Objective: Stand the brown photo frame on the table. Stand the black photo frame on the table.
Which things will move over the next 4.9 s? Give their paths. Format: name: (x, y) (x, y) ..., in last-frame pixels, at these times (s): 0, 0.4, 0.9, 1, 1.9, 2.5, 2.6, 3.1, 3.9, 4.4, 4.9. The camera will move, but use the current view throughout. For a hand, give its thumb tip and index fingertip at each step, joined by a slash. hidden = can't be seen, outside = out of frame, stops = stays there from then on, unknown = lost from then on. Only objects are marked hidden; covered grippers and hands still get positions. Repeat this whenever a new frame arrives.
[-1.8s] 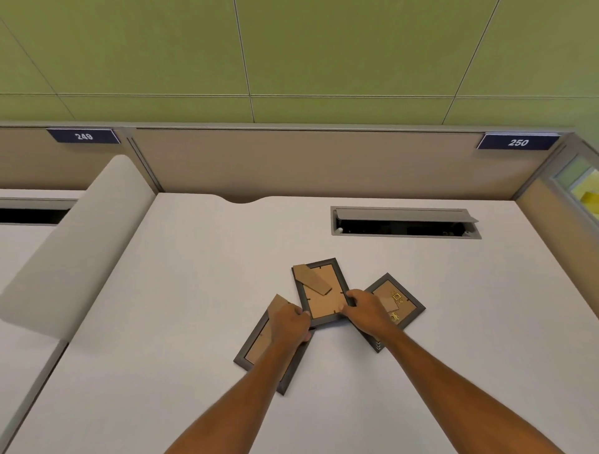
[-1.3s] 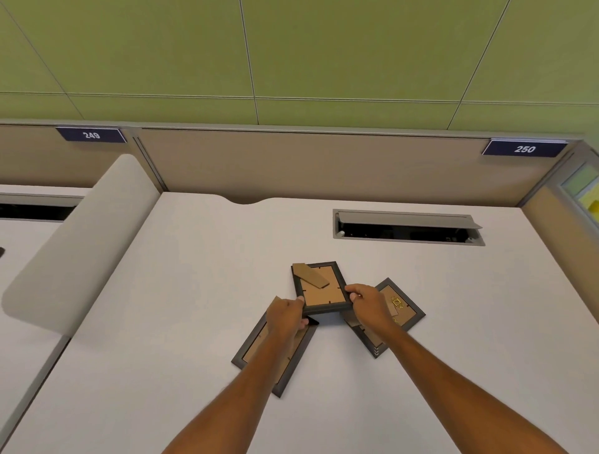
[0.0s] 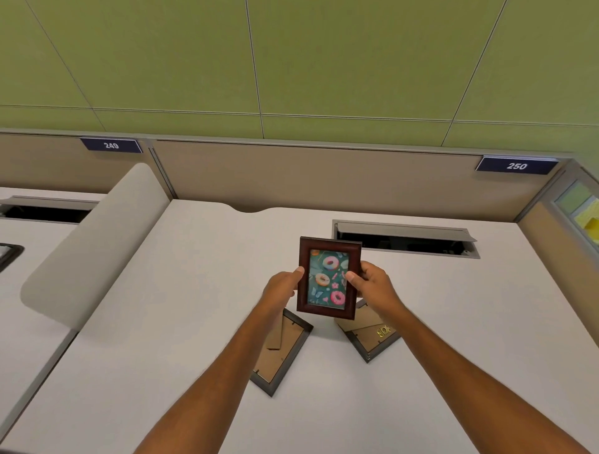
brown photo frame with donut picture: (328, 278) (330, 287) (323, 294) (318, 300) (413, 297) (457, 295) stops
left hand: (300, 267)/(301, 278) (299, 268)/(314, 282) (278, 260)/(311, 280) (270, 262)/(307, 278) (392, 251)/(408, 273) (445, 254)/(451, 276) (447, 255)/(453, 278) (453, 258)/(462, 282) (374, 266)/(370, 280) (362, 303)/(353, 302) (356, 309)/(346, 310)
right hand: (350, 272)/(347, 268) (351, 271)/(343, 277) (345, 287)/(339, 283) (344, 302)/(338, 292) (433, 291)/(424, 291) (504, 282)/(467, 283) (504, 283)/(469, 283) (504, 286)/(469, 286) (494, 327)/(474, 333) (397, 340)/(394, 340) (394, 344)/(391, 341)

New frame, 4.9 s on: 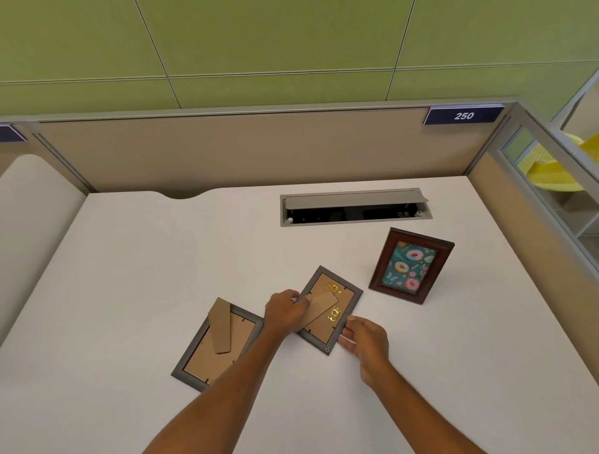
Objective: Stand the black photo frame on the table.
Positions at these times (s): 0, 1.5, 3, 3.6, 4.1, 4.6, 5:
black photo frame with flower picture: (325, 309) (318, 272) (304, 285) (326, 274) (332, 263) stops
left hand: (307, 295)/(299, 296) (304, 301)/(311, 279) (259, 262)/(287, 265) (302, 231)/(321, 246) (311, 225)/(325, 237) (311, 226)/(323, 239) (307, 228)/(320, 239)
right hand: (350, 323)/(348, 321) (314, 286)/(314, 279) (325, 289)/(321, 277) (352, 285)/(350, 268) (357, 275)/(355, 259) (353, 277)/(352, 263) (352, 282)/(356, 264)

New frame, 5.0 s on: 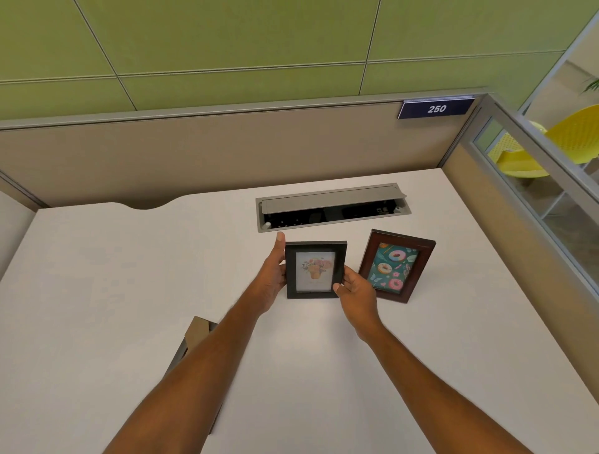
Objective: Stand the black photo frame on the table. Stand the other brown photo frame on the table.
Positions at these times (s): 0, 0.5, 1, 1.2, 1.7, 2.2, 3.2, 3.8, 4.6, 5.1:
brown photo frame with birthday picture: (192, 352) (192, 352) (192, 352) (192, 352) (192, 352) (198, 379) (197, 382) (204, 366) (212, 320) (214, 318)
left hand: (286, 236)/(300, 245) (291, 236)/(299, 244) (273, 238)/(284, 248) (251, 251)/(267, 257) (156, 324)/(176, 323) (158, 366)/(162, 378) (160, 385)/(150, 401) (171, 365)/(176, 369) (182, 348)/(186, 337) (180, 339)/(192, 333)
right hand: (336, 287)/(338, 268) (333, 288)/(337, 268) (336, 292)/(351, 270) (331, 302)/(343, 280) (242, 350)/(249, 319) (220, 387)/(230, 338) (220, 414)/(230, 336) (246, 356)/(232, 333) (227, 327)/(231, 312) (228, 323)/(232, 312)

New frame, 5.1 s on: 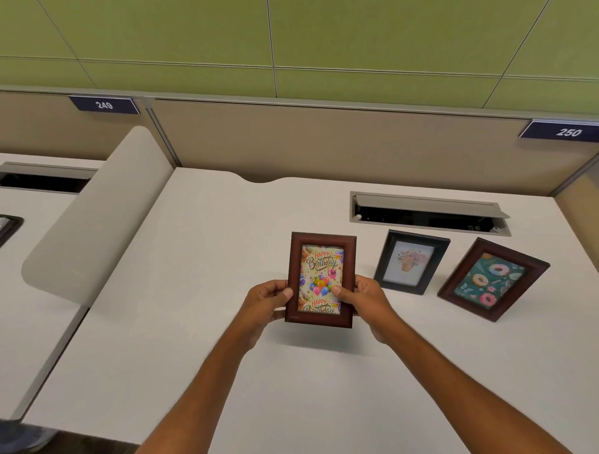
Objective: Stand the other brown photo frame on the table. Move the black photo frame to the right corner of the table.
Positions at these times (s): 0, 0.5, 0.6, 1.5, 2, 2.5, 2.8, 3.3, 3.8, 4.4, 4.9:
brown photo frame with birthday picture: (321, 279) (312, 292) (312, 293) (327, 259) stops
left hand: (289, 289)/(296, 288) (263, 253)/(299, 274) (264, 248)/(300, 269) (302, 213)/(318, 234) (303, 210)/(317, 231) (283, 222)/(297, 245) (288, 275)/(290, 280) (343, 298)/(348, 299) (402, 249)/(380, 255) (394, 235)/(400, 247) (392, 233)/(398, 245)
right hand: (331, 286)/(333, 279) (326, 302)/(325, 289) (329, 306)/(325, 290) (337, 274)/(338, 260) (337, 272)/(339, 259) (340, 280)/(349, 263) (350, 289)/(359, 272) (393, 296)/(399, 282) (440, 263)/(449, 260) (447, 244)/(429, 253) (449, 242)/(431, 253)

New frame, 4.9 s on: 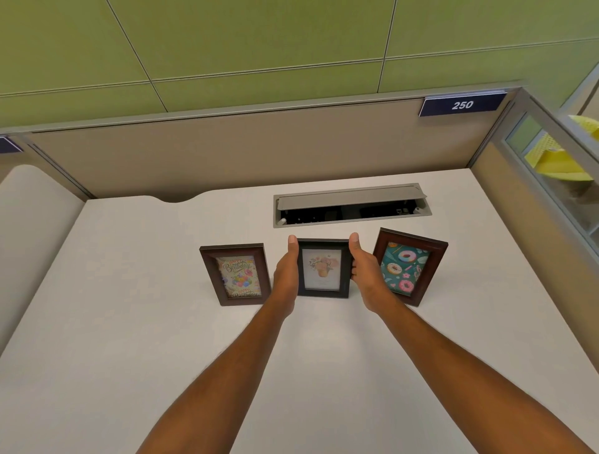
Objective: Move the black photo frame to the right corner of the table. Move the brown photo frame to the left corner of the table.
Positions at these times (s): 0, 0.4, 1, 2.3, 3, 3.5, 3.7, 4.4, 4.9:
black photo frame with flower picture: (323, 269) (321, 263) (363, 188) (485, 195) stops
left hand: (293, 239)/(310, 248) (290, 228)/(309, 237) (335, 136)/(358, 160) (481, 154)/(479, 174) (475, 154)/(475, 176) (445, 129)/(452, 157) (412, 137)/(424, 162) (375, 226)/(393, 249) (374, 232)/(402, 249)
right hand: (352, 237)/(339, 252) (350, 228)/(334, 242) (421, 139)/(389, 160) (532, 165)/(509, 178) (531, 165)/(507, 178) (546, 173)/(527, 188) (536, 193)/(520, 204) (455, 241)/(425, 254) (452, 244)/(421, 257)

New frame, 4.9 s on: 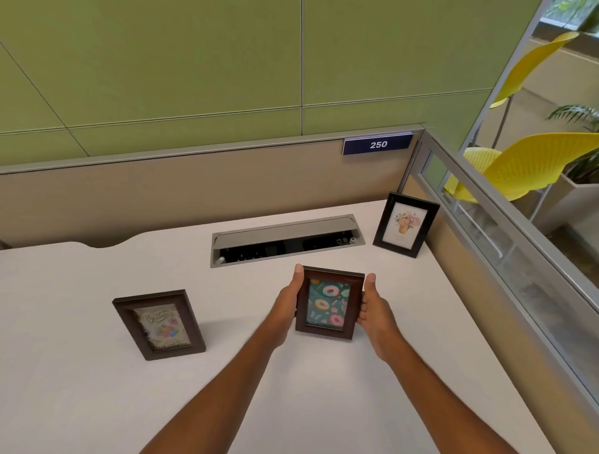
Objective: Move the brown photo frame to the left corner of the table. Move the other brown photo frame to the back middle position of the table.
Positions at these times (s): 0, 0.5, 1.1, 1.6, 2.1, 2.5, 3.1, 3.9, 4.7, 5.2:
brown photo frame with donut picture: (328, 302) (291, 282) (173, 245) (17, 249) outside outside outside stops
left hand: (297, 269)/(325, 284) (243, 253)/(271, 270) (95, 221)/(147, 233) outside outside outside outside outside (84, 293)/(115, 294) (105, 304)/(134, 302)
right hand: (368, 276)/(347, 290) (322, 255)/(309, 264) (199, 211)/(191, 228) (41, 196)/(37, 227) outside outside outside (9, 214)/(24, 238) (153, 234)/(158, 253) (183, 286)/(179, 304)

